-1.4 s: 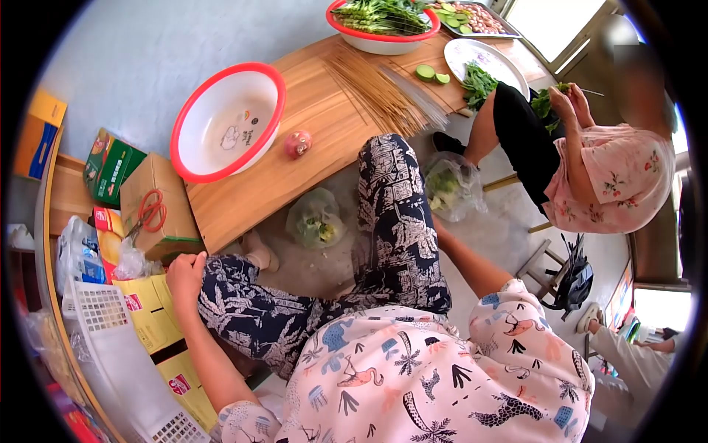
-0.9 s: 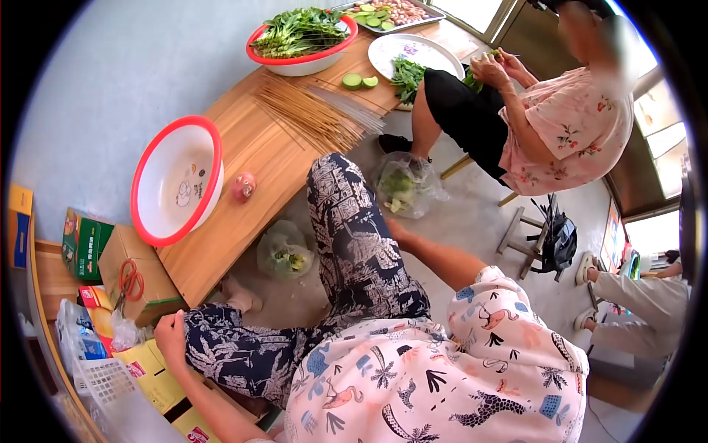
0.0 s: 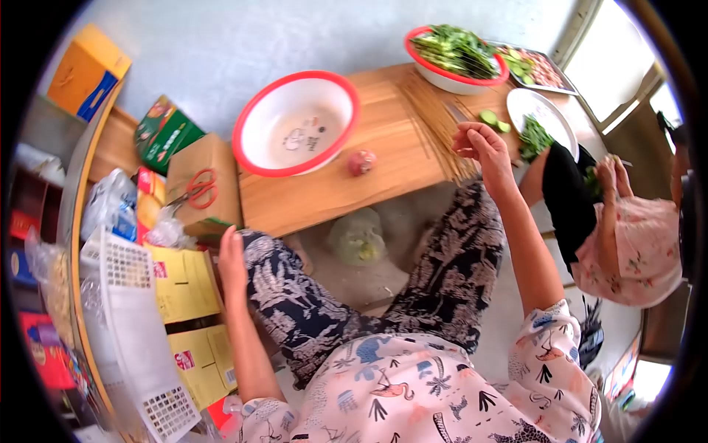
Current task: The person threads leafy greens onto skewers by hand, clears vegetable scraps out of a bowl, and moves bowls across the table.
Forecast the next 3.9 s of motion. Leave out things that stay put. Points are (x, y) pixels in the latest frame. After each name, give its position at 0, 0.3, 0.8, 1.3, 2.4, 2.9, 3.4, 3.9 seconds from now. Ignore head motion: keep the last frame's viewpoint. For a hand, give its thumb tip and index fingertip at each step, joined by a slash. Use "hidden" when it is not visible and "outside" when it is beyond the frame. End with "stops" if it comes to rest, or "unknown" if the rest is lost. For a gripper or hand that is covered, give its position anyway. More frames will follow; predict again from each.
small red onion: (362, 163) (362, 163) (365, 166) hidden (185, 206) (179, 208) (180, 208) (186, 213)
left hand: (236, 236)/(235, 228) (305, 234)/(296, 219) (372, 177)/(370, 150) (376, 170)/(377, 158) (192, 202)/(178, 203) (187, 208)/(168, 203) (184, 220)/(172, 215) (217, 250)/(227, 256)
right hand: (472, 131)/(461, 127) (416, 148)/(408, 149) (420, 148)/(412, 148) (408, 152)/(402, 152) (401, 174)/(398, 174) (398, 176)/(396, 176) (407, 176)/(405, 176) (413, 179)/(411, 176)

